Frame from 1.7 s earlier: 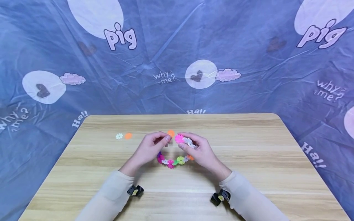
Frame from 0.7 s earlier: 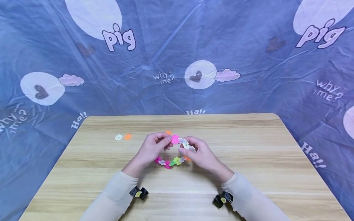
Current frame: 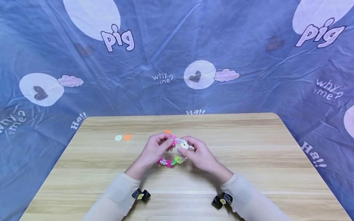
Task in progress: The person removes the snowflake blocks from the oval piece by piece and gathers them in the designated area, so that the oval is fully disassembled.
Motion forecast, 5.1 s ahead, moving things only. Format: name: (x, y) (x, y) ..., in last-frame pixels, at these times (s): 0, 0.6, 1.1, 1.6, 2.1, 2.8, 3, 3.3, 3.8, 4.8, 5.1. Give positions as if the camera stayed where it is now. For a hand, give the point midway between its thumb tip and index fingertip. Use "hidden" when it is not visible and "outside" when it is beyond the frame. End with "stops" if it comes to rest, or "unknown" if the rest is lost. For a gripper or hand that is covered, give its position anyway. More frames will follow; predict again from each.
pink snowflake block: (173, 141) (173, 141) (173, 141) (169, 140) (163, 138) (148, 137) (145, 136) (141, 134) (137, 132) (136, 137) (135, 136)
left hand: (178, 141) (176, 142) (176, 143) (173, 142) (166, 139) (148, 137) (145, 137) (141, 135) (137, 133) (136, 136) (135, 135)

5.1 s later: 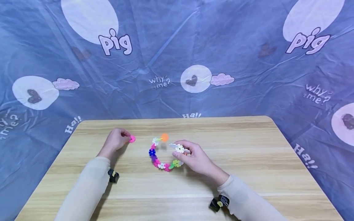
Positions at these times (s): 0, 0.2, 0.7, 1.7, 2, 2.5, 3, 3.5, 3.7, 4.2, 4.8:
white snowflake block: (173, 145) (172, 145) (172, 145) (172, 144) (171, 145) (171, 146) (168, 143) (168, 144) (167, 144) (167, 143) (166, 142)
left hand: (132, 139) (132, 139) (135, 138) (158, 143) (167, 145) (171, 146) (168, 144) (173, 146) stops

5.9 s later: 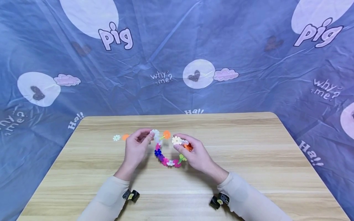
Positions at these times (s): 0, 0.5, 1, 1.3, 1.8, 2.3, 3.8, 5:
white snowflake block: (155, 133) (151, 133) (146, 132) (145, 132) (144, 133) (142, 135) hidden (142, 135)
left hand: (155, 134) (151, 133) (145, 132) (144, 133) (143, 134) (143, 134) (151, 136) (169, 141)

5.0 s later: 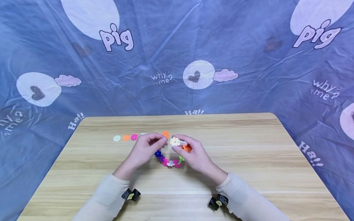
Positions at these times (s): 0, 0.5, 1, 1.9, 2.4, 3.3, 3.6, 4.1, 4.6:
left hand: (169, 142) (172, 143) (169, 143) (173, 141) (176, 143) (177, 144) (177, 143) (175, 145) (173, 144)

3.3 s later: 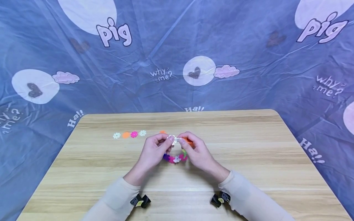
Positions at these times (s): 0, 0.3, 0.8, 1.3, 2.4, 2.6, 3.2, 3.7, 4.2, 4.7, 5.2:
white snowflake block: (173, 140) (173, 141) (170, 141) (169, 140) (150, 141) (145, 140) (134, 140) (126, 141) (121, 143) stops
left hand: (177, 142) (177, 141) (175, 143) (173, 142) (151, 140) (146, 140) (133, 142) (125, 142) (119, 145) (118, 144) (117, 142)

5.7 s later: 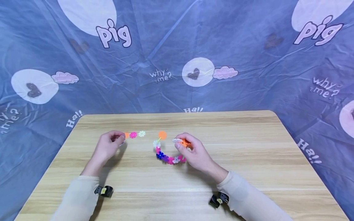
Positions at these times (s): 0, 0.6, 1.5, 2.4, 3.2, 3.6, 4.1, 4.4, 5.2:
white snowflake block: (177, 141) (177, 140) (175, 139) (170, 139) (167, 139) (165, 138) (163, 138) (160, 137) (144, 138)
left hand: (126, 137) (141, 137) (166, 141) (169, 141) (172, 142) (171, 141) (170, 140) (166, 138) (145, 137)

